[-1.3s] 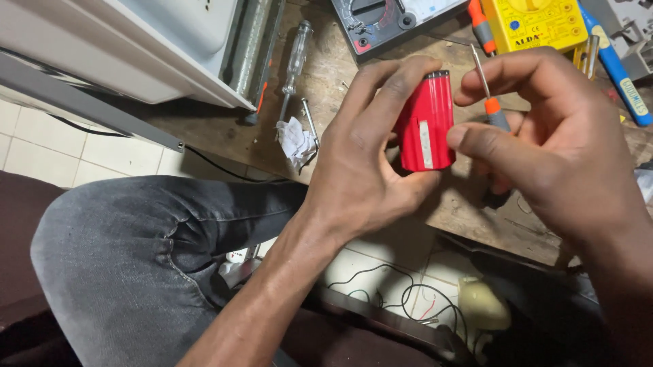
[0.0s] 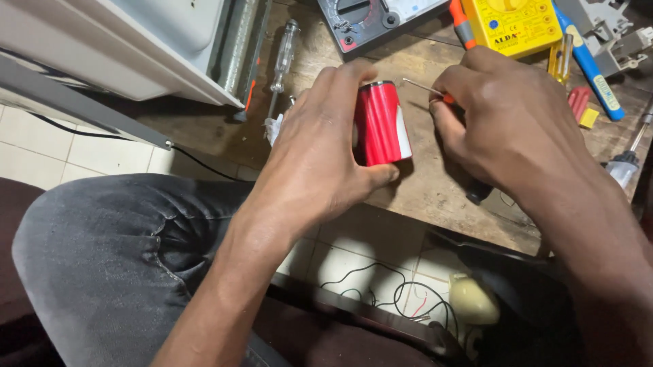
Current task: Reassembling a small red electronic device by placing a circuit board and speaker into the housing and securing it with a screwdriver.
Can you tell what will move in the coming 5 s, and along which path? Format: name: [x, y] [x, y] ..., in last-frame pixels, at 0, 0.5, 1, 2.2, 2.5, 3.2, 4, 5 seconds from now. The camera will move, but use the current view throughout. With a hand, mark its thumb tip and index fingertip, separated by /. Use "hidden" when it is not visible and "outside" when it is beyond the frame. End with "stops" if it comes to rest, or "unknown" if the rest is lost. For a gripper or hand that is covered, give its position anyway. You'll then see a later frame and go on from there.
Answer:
red ribbed electronic device: [383, 123] [388, 122] [395, 123] [399, 113] [399, 113] [405, 119] stops
orange and grey precision screwdriver: [462, 105] [448, 103] [458, 89] [457, 108] [462, 107] [471, 105] [468, 109] [542, 85]
left hand: [397, 176]/[373, 74] [393, 168]/[380, 71] [403, 171]/[386, 73] [405, 144]/[368, 18] [405, 148]/[380, 19] [409, 157]/[405, 45] [408, 155]/[408, 51] [402, 162]/[418, 104]
right hand: [437, 105]/[445, 88] [412, 93]/[416, 94] [424, 80]/[430, 84] [424, 112]/[426, 98] [422, 109]/[428, 95] [431, 103]/[431, 95] [427, 111]/[434, 99] [524, 52]/[541, 35]

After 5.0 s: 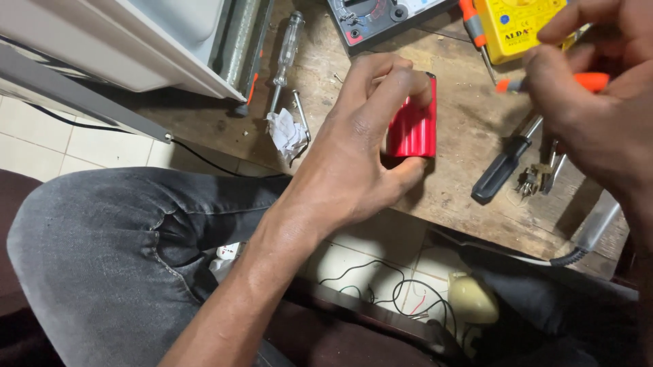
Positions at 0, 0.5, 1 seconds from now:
orange and grey precision screwdriver: [553, 84] [558, 55] [523, 60]
left hand: [409, 160]/[427, 101] [410, 158]/[429, 97] [414, 158]/[410, 100]
right hand: [535, 50]/[553, 33] [514, 26]/[527, 63] [525, 6]/[487, 61]

